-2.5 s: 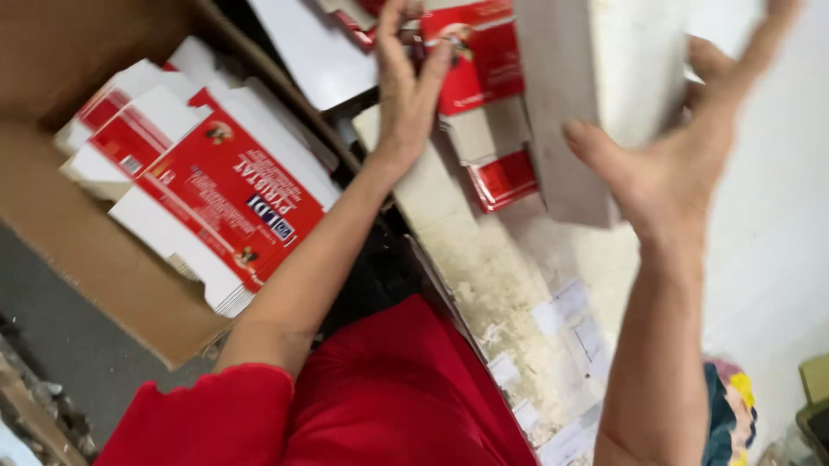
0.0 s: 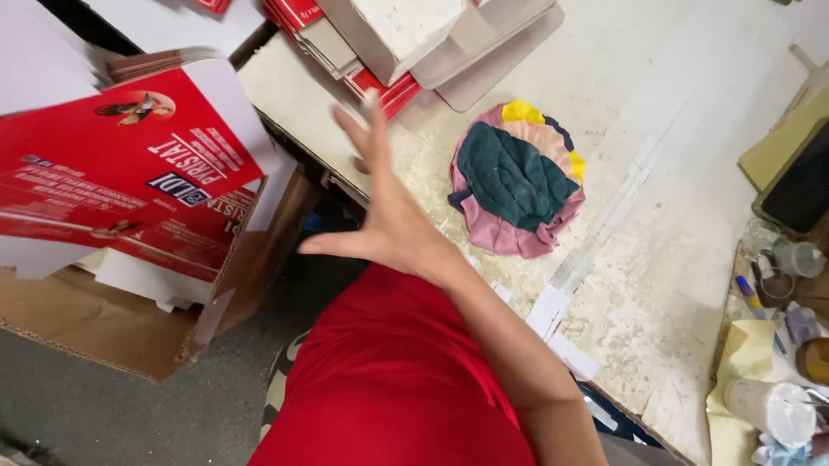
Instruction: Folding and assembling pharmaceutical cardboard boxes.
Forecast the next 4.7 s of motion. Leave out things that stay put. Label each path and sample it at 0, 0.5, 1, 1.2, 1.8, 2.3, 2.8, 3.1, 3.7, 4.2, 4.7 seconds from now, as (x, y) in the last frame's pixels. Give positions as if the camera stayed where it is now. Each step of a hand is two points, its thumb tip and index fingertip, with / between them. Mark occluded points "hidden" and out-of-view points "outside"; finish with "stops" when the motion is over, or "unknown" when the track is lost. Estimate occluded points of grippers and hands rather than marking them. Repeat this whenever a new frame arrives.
stack of flat red and white cartons: hidden (433, 95) (704, 104) (692, 109) (690, 175) stops
round multicolored cloth pad: (518, 179) (518, 179) (518, 179) (518, 179) (488, 169) (437, 157) stops
red and white medicine carton: hidden hidden hidden hidden (748, 128) (590, 273) (557, 275) (602, 302) (559, 277) (570, 271) (568, 283)
right hand: (311, 248)/(396, 102) (649, 98)/(698, 39) (742, 160)/(760, 110) (693, 166)/(716, 117) (726, 204)/(773, 170) (652, 308)/(746, 286) (657, 294)/(744, 278) (743, 321)/(817, 310) (661, 310)/(731, 304) (637, 301)/(736, 286) (798, 436)/(800, 410)

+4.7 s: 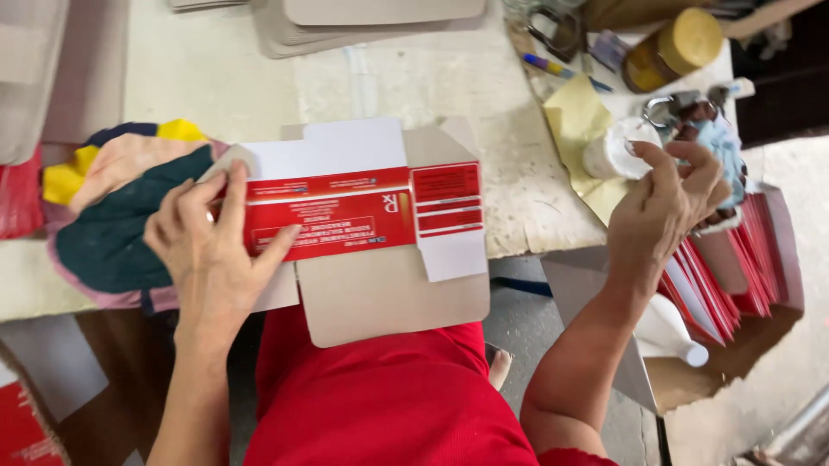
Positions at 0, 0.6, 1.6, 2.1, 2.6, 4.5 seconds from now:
red and white medicine carton: (356, 217) (347, 220) (302, 243) (298, 240) (325, 266) (330, 202)
left hand: (298, 232)/(239, 174) (291, 234)/(228, 181) (280, 244)/(222, 219) (286, 118)/(271, 70) (329, 206)/(319, 181) (346, 164)/(333, 101)
right hand: (635, 175)/(621, 152) (484, 140)/(469, 128) (318, 171)/(269, 159) (410, 153)/(476, 112) (389, 253)/(386, 142) unknown

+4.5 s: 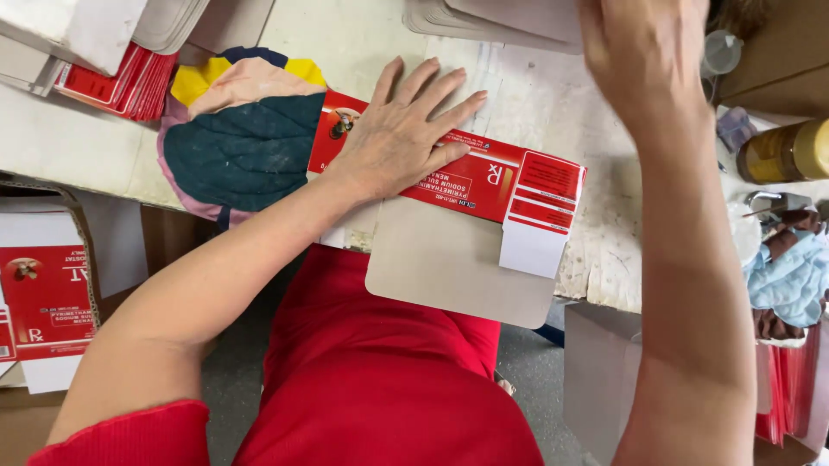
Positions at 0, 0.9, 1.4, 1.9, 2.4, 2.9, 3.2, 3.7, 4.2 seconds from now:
red and white medicine carton: (453, 188) (348, 151) stops
red and white medicine carton: hidden (451, 168) (496, 216) (441, 193) (453, 198) (467, 198) (462, 203) (457, 204) (447, 211)
left hand: (466, 155)/(482, 91) (343, 30)/(421, 39) (417, 113)/(404, 152) (333, 82)/(379, 70) (415, 202)/(369, 97) (425, 195)/(398, 98) (417, 200)/(392, 116) (411, 203)/(381, 116) (414, 201)/(371, 151)

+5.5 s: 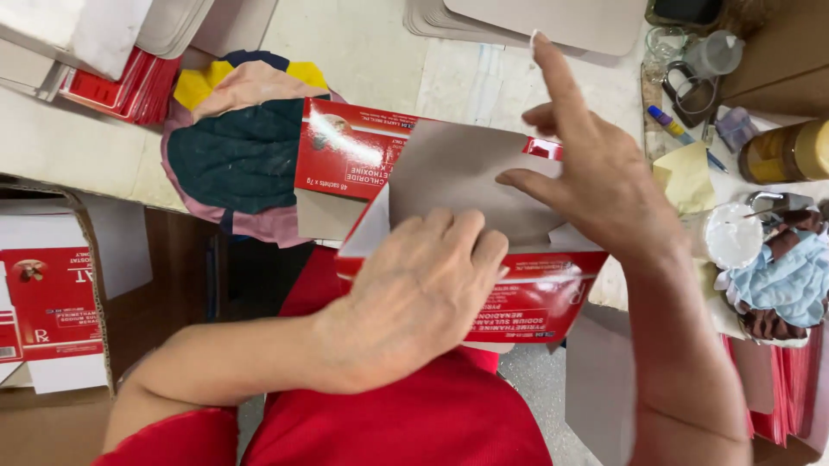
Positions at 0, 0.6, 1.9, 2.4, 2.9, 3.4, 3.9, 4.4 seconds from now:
red and white medicine carton: (479, 246) (488, 254) (457, 195) (448, 191) (335, 153) stops
red and white medicine carton: hidden hidden hidden hidden (448, 127) (436, 147) (494, 193) (428, 176)
left hand: (479, 269)/(472, 258) (492, 241)/(488, 233) (436, 151)/(473, 117) (443, 169)/(484, 133) (286, 54)/(370, 62) (292, 58)/(361, 51) (412, 136)/(427, 116) (347, 104)/(326, 31)
right hand: (502, 182)/(540, 52) (660, 170)/(701, 101) unknown

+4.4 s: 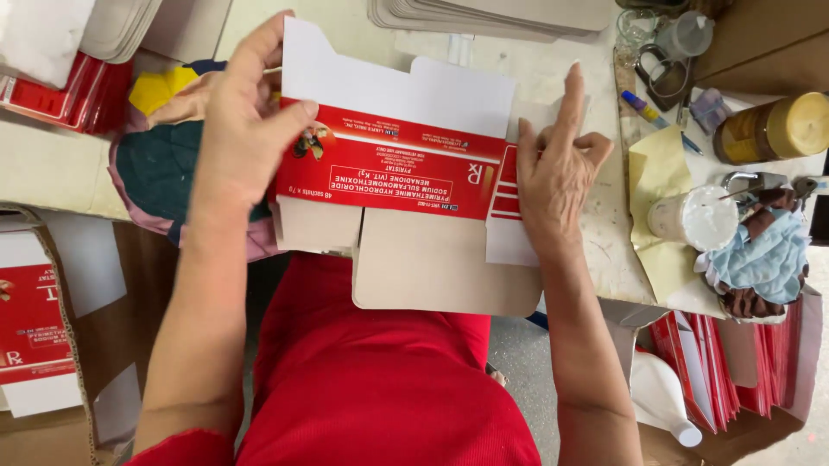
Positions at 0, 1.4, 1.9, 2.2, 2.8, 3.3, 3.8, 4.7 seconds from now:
red and white medicine carton: (408, 175) (442, 202) (428, 202) (421, 221) (431, 220) (455, 253) (469, 255) (423, 220)
left hand: (320, 103)/(295, 27) (395, 210)/(353, 121) (390, 205)/(338, 155) (385, 213)/(335, 167) (437, 129)/(465, 71) (456, 255)/(456, 243) (479, 239)/(486, 216) (409, 160)/(403, 140)
right hand: (528, 125)/(586, 77) (613, 171)/(586, 158) (504, 134)/(478, 101) (410, 153)/(356, 122) (557, 188)/(643, 171) (488, 188)/(531, 47) (541, 202)/(543, 108) (523, 148)/(568, 101)

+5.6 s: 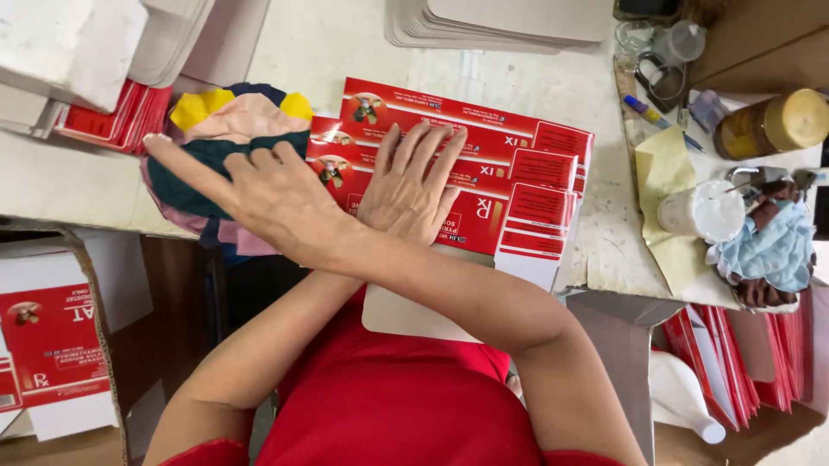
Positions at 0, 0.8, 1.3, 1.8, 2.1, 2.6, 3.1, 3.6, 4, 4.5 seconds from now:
round multicolored cloth pad: (231, 153) (577, 189) (661, 142) (658, 128) (264, 139) (239, 128) stops
red and white medicine carton: (447, 227) (446, 216) (455, 219) (448, 218) (457, 233) (455, 218) (459, 331) (459, 331) hidden hidden
red and white medicine carton: hidden hidden hidden hidden hidden outside (418, 189) (420, 190) (465, 207) (430, 204)
left hand: (455, 191)/(460, 131) (483, 227)/(478, 176) (484, 226)/(477, 177) (481, 221)/(479, 166) (487, 209)/(480, 140) (487, 216)/(492, 147) (456, 185)/(460, 115) (263, 101)/(332, 76) (344, 141)/(374, 130) (288, 130)/(315, 127)
right hand: (246, 176)/(159, 136) (546, 221)/(588, 154) (634, 162)/(695, 109) (629, 128)/(652, 63) (378, 126)/(331, 65) (513, 11)/outside (482, 216)/(549, 156) (515, 139)/(584, 71) (625, 138)/(709, 82) (561, 196)/(656, 146)

